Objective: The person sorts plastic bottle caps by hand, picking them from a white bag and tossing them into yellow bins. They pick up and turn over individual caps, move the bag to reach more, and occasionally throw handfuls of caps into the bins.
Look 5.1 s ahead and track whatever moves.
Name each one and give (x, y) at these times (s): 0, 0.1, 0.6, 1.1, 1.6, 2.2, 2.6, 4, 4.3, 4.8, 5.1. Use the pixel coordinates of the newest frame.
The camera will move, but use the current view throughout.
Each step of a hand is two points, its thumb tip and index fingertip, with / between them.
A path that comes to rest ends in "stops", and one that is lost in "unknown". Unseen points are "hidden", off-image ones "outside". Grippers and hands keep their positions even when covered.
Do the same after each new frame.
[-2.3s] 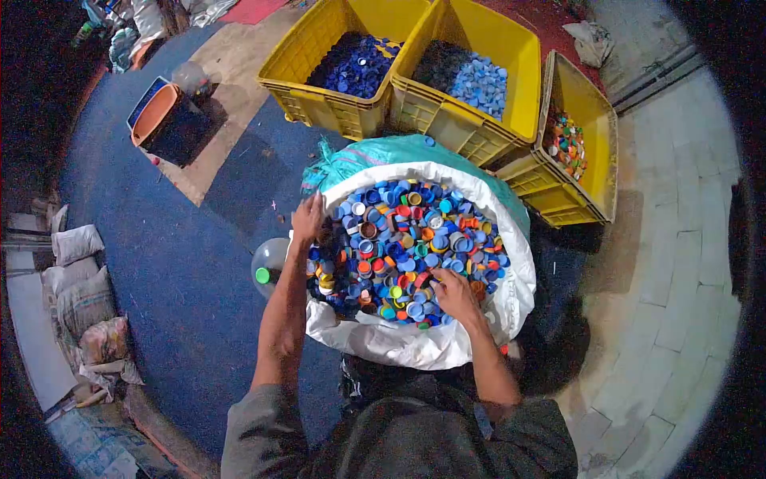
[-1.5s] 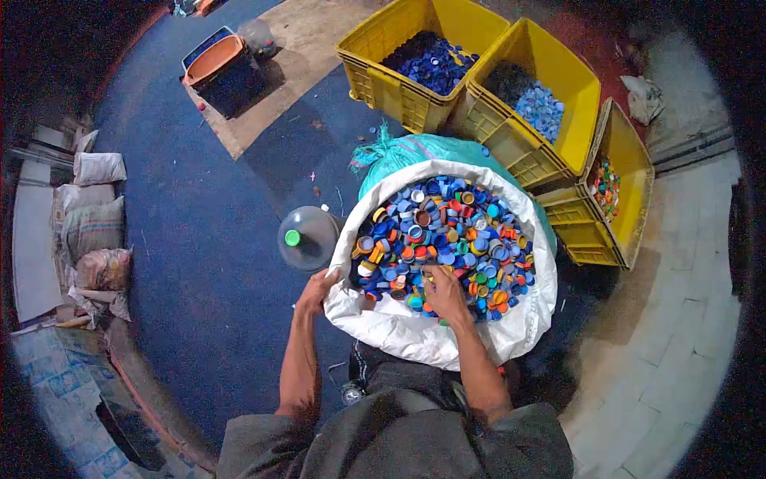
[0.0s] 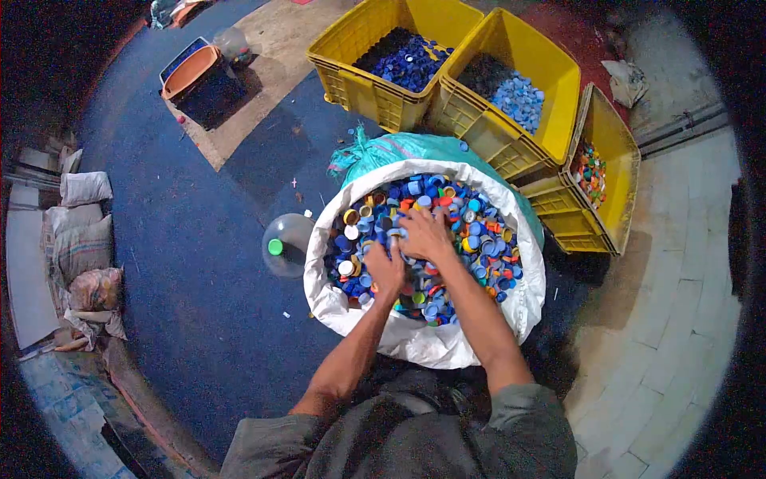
handful of light blue caps: hidden hidden hidden hidden hidden hidden hidden (468, 314) (463, 318) (460, 296) (448, 275)
handful of light blue caps: hidden hidden hidden hidden hidden hidden hidden hidden hidden (396, 269) (372, 298)
left hand: (394, 243)/(385, 244) (411, 250)/(403, 249) (348, 245)/(338, 243) (406, 264)/(396, 241) (416, 263)/(409, 240) (405, 269)/(408, 245) (412, 260)/(408, 239) (408, 277)/(400, 255) (414, 272)/(404, 251) (396, 272)/(402, 259) (377, 285)/(377, 286)
right hand: (401, 241)/(402, 223) (418, 248)/(418, 229) (466, 235)/(472, 217) (459, 285)/(464, 276) (460, 300)/(466, 290) (448, 292)/(452, 283) (445, 296)/(452, 284) (477, 293)/(474, 298) (471, 297)/(468, 298) (450, 288)/(454, 285) (434, 268)/(445, 255)

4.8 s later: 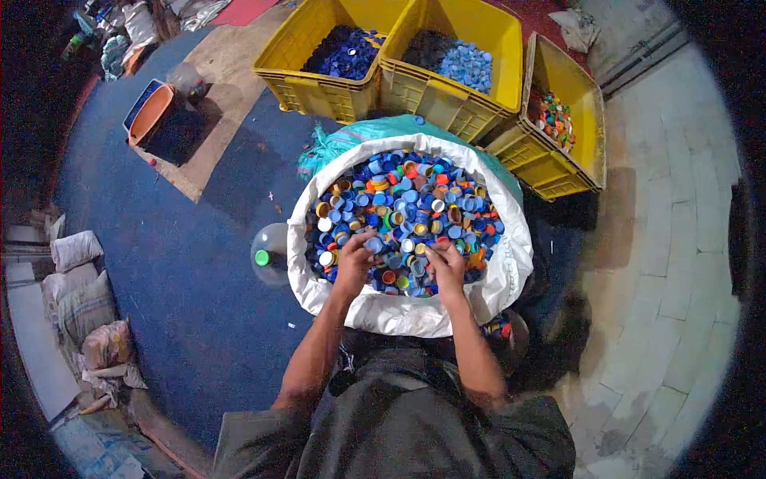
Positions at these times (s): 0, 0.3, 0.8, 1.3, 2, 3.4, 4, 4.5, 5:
handful of light blue caps: (440, 259) (424, 241) (419, 231) (443, 253) (460, 216) hidden hidden hidden hidden
handful of light blue caps: (370, 245) (353, 279) (373, 279) (389, 264) (423, 203) hidden hidden hidden hidden
left hand: (371, 248)/(374, 235) (355, 265)/(356, 266) (392, 275)/(378, 256) (398, 272)/(392, 249) (417, 180)/(430, 183) (415, 249)/(394, 237) (387, 251)/(386, 247) (288, 283)/(299, 292) (303, 277)/(305, 276)
right hand: (428, 252)/(432, 249) (408, 237)/(416, 222) (408, 229)/(414, 217) (450, 241)/(443, 233) (480, 211)/(472, 206) (434, 276)/(444, 264) (430, 271)/(436, 263) (325, 267)/(327, 247) (323, 265)/(323, 243)

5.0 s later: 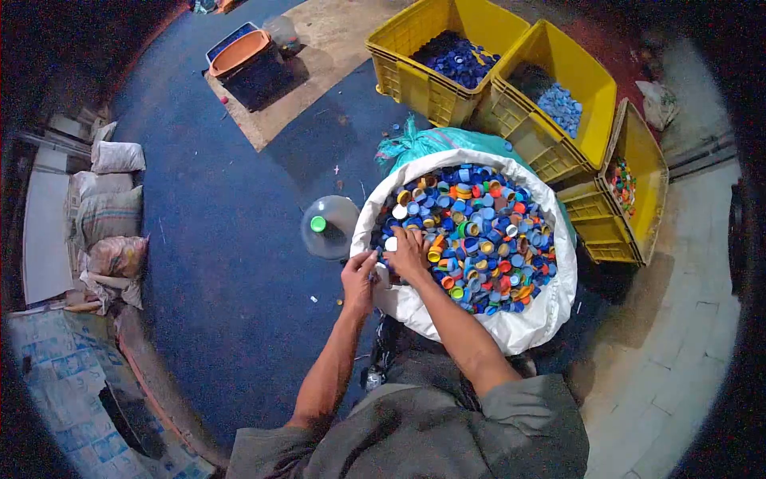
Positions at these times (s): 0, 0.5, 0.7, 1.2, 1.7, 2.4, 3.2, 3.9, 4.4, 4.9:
white bottle cap: (391, 244) (467, 265) (469, 273) (477, 271) (491, 305) hidden hidden (626, 251) hidden hidden
white bottle cap: (400, 212) (400, 211) (402, 212) (432, 237) (417, 275) (419, 269) (446, 263) (621, 221) hidden hidden
white bottle cap: (512, 230) (512, 230) (512, 230) (512, 230) (512, 230) (512, 230) (520, 236) (629, 253) hidden hidden
left hand: (372, 255)/(373, 255) (405, 217)/(394, 206) (405, 215)/(395, 204) (428, 228)/(441, 224) (422, 260)/(428, 260) (425, 263)/(429, 261) (451, 254)/(458, 256) (629, 197)/(635, 211) (537, 184)/(542, 191) (447, 261)/(444, 257)
right hand: (389, 251)/(396, 229) (470, 266)/(470, 251) (472, 274)/(472, 260) (491, 271)/(481, 256) (498, 283)/(498, 288) (522, 262)/(528, 262) (528, 235)/(528, 232) (636, 274)/(637, 261) (593, 292)/(592, 282) (489, 284)/(501, 278)

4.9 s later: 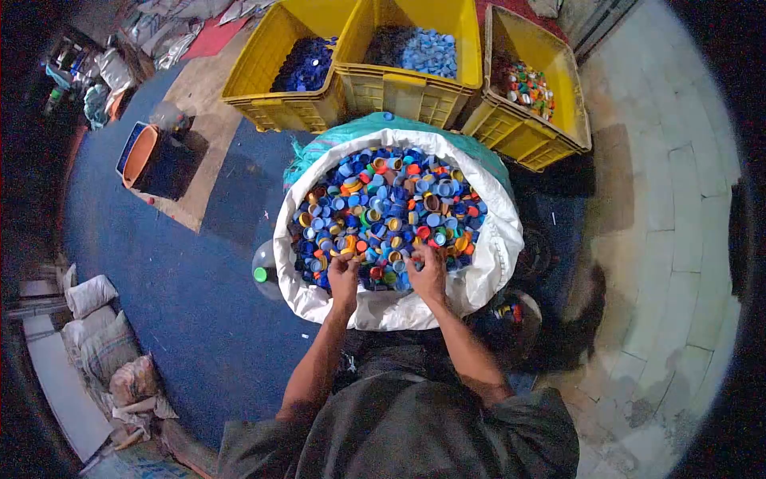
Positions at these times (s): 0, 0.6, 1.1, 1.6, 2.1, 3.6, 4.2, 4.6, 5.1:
handful of dark blue caps: hidden hidden hidden hidden hidden (354, 253) (360, 240) (352, 237) hidden
handful of dark blue caps: hidden (402, 250) (398, 260) (426, 251) (415, 244) (408, 194) (384, 232) (384, 231) hidden
left hand: (356, 258)/(353, 255) (375, 249)/(373, 249) (380, 251)/(380, 250) (353, 252)/(340, 245) (362, 237)/(350, 232) (351, 240)/(357, 238) (351, 226)/(364, 226) (338, 223)/(352, 225) (241, 122)/(266, 122)
right hand: (408, 258)/(416, 247) (393, 256)/(405, 232) (391, 268)/(403, 241) (410, 245)/(423, 236) (407, 240)/(418, 224) (394, 193)/(403, 188) (370, 223)/(369, 225) (390, 218)/(382, 220) (357, 96)/(350, 99)

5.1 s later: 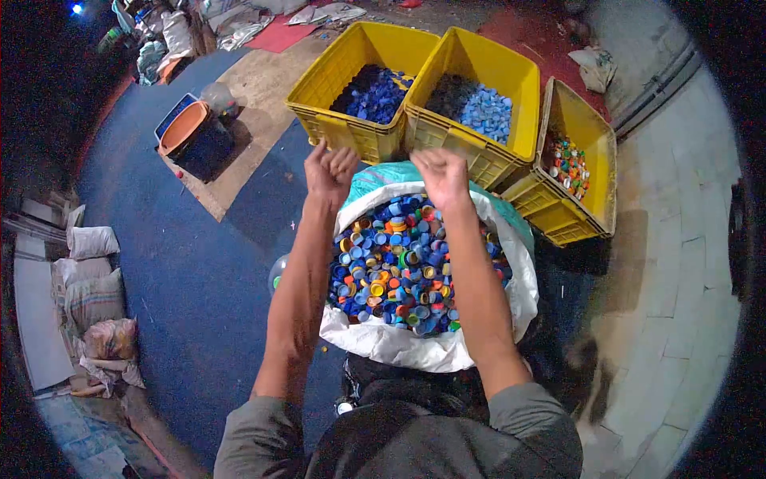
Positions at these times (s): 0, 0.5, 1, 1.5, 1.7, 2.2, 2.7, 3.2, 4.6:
handful of yellow caps: hidden hidden hidden hidden hidden (352, 296) (337, 315) (339, 304) (335, 298)
handful of orange-yellow caps: hidden hidden hidden hidden hidden (414, 306) (396, 289) (378, 272) (390, 277)
left hand: (322, 139)/(341, 146) (373, 294)/(359, 285) (382, 296)/(367, 282) (384, 292)/(367, 287) (383, 288)/(369, 286) (355, 293)/(355, 291) (334, 299)/(339, 301) (346, 298)/(340, 296) (327, 290)/(335, 286)
right hand: (437, 150)/(427, 149) (433, 309)/(438, 301) (424, 314)/(431, 304) (419, 310)/(423, 300) (419, 309)/(423, 299) (408, 305)/(410, 293) (383, 290)/(366, 274) (377, 269)/(393, 253) (381, 281)/(379, 278)

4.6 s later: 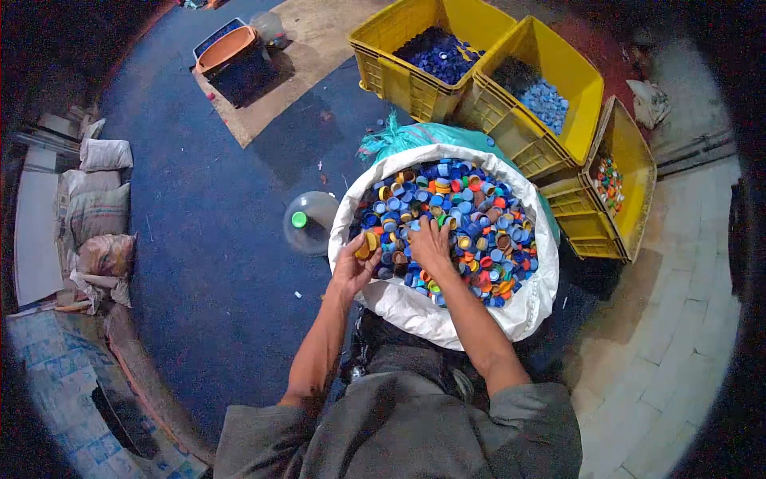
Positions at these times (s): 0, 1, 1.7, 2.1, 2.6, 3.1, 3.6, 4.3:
handful of yellow caps: (366, 245) (462, 267) hidden hidden hidden hidden hidden hidden
handful of orange-yellow caps: (425, 237) (485, 296) hidden hidden hidden hidden hidden hidden
gold bottle caps: hidden hidden hidden hidden (459, 269) (481, 281) (480, 297) hidden
left hand: (360, 235)/(369, 232) (459, 250)/(470, 258) (581, 146)/(582, 155) (425, 252)/(420, 247) (423, 262)/(417, 254) (437, 263)/(438, 243) (439, 264)/(445, 239) (393, 247)/(397, 251)
right hand: (415, 238)/(413, 235) (502, 294)/(492, 277) (628, 264)/(625, 252) (465, 285)/(480, 272) (452, 273)/(471, 256) (474, 284)/(492, 272) (485, 291)/(484, 283) (437, 232)/(437, 228)

